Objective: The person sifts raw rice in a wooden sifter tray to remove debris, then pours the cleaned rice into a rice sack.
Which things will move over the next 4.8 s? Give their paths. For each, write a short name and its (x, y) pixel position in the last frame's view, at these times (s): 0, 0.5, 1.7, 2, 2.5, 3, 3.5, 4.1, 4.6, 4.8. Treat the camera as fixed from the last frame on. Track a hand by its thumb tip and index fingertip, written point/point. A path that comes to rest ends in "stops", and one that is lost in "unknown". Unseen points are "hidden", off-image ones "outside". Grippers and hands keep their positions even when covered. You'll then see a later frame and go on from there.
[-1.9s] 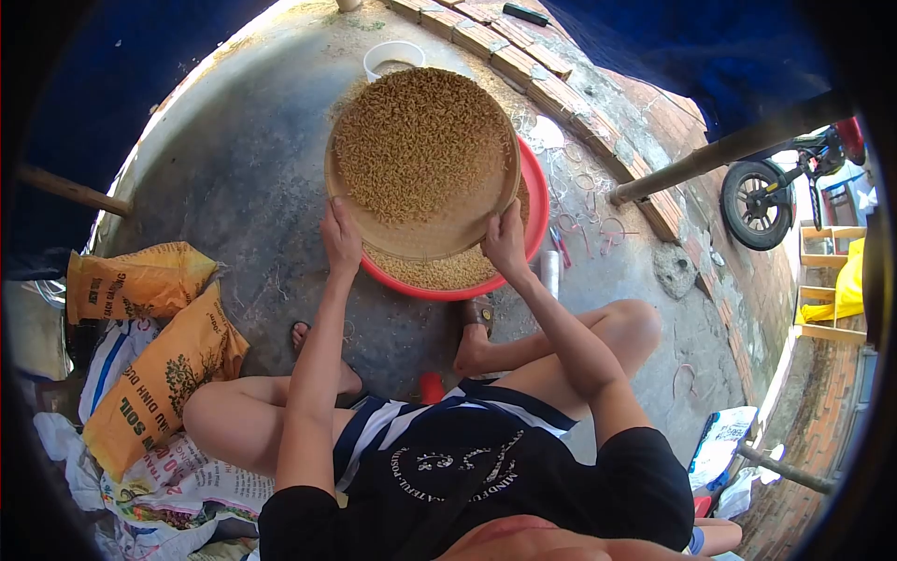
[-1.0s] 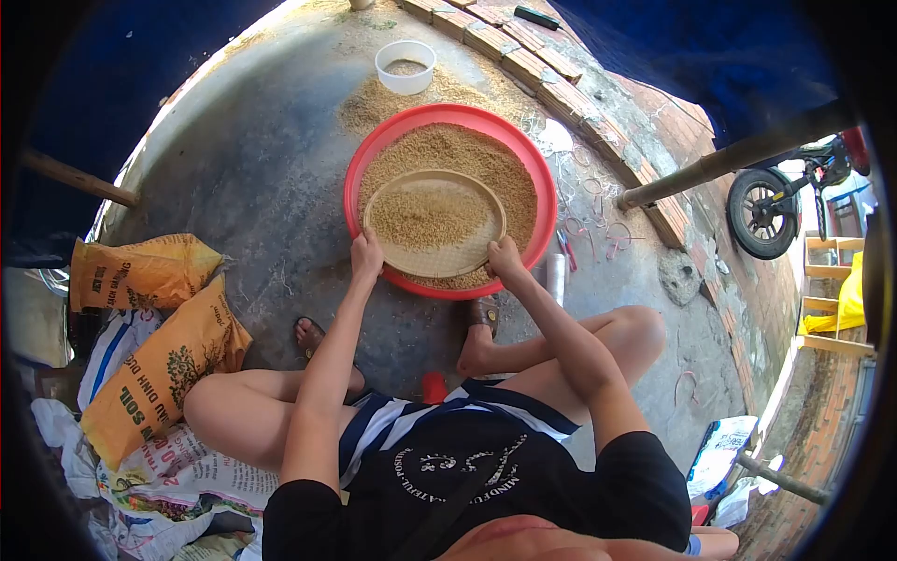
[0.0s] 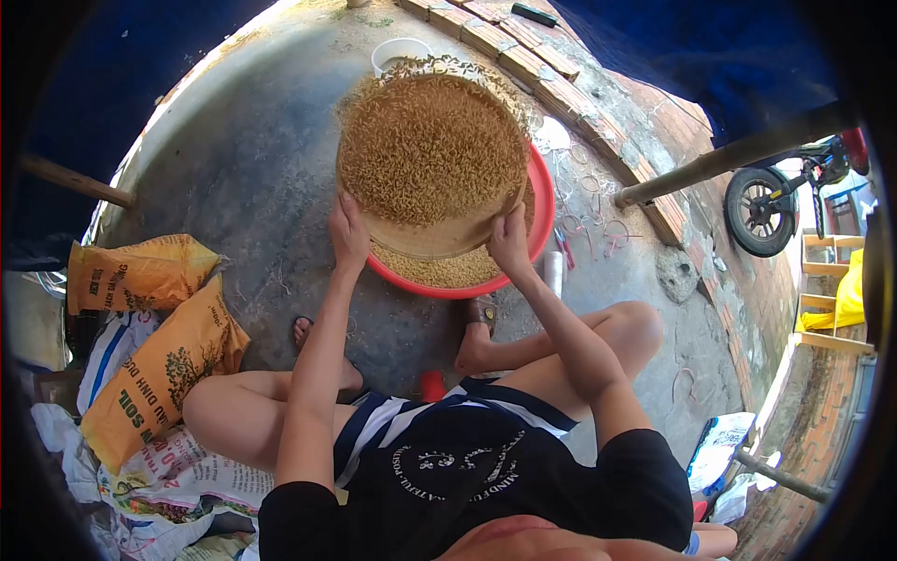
round woven sifter tray with rice: (432, 167) (431, 170) (438, 218) (440, 221) (431, 212) (430, 166) (431, 195) (433, 200) (435, 226) (433, 182)
left hand: (348, 195)/(359, 195) (346, 197)/(357, 198) (366, 216)/(375, 233) (369, 218)/(375, 237) (367, 210)/(376, 227) (340, 197)/(355, 198) (355, 209)/(361, 213) (361, 214)/(367, 224) (366, 231)/(373, 244) (352, 205)/(359, 211)
right hand: (501, 213)/(510, 205) (503, 215)/(508, 209) (494, 244)/(489, 256) (494, 247)/(488, 253) (490, 236)/(486, 243) (498, 214)/(506, 206) (495, 229)/(498, 227) (494, 233)/(499, 231) (486, 249)/(488, 249) (502, 224)/(504, 215)

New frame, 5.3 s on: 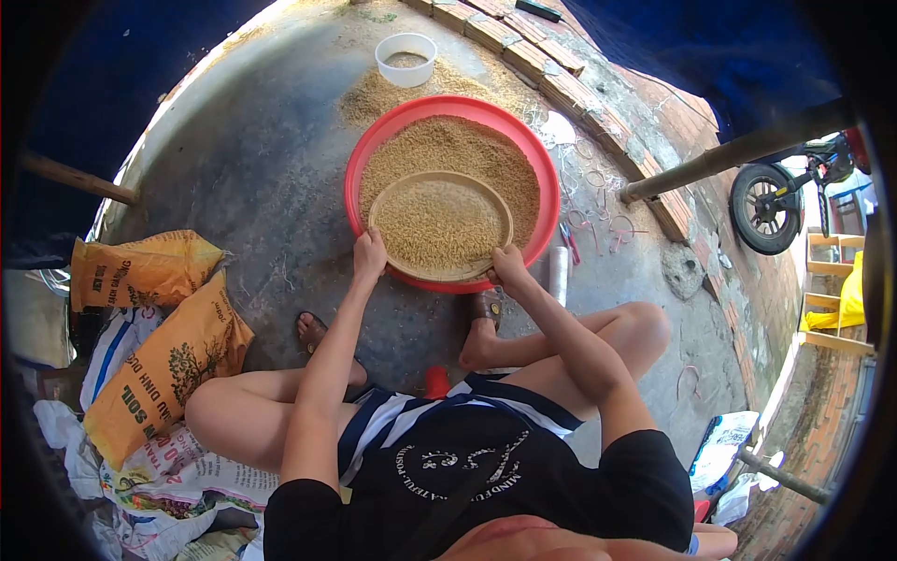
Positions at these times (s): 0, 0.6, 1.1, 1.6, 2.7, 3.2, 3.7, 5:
round woven sifter tray with rice: (440, 226) (445, 227) (444, 228) (445, 208) (435, 153) (438, 189) (441, 219) (437, 232)
left hand: (374, 226)/(381, 242) (378, 225)/(385, 241) (375, 220)/(383, 237) (380, 211)/(381, 222) (346, 189)/(360, 191) (359, 205)/(366, 215) (372, 224)/(381, 238) (375, 229)/(384, 251)
right hand: (491, 251)/(488, 252) (496, 252)/(491, 256) (492, 254)/(488, 255) (498, 233)/(495, 241) (504, 210)/(507, 201) (504, 224)/(506, 221) (493, 242)/(491, 243) (488, 253)/(482, 261)

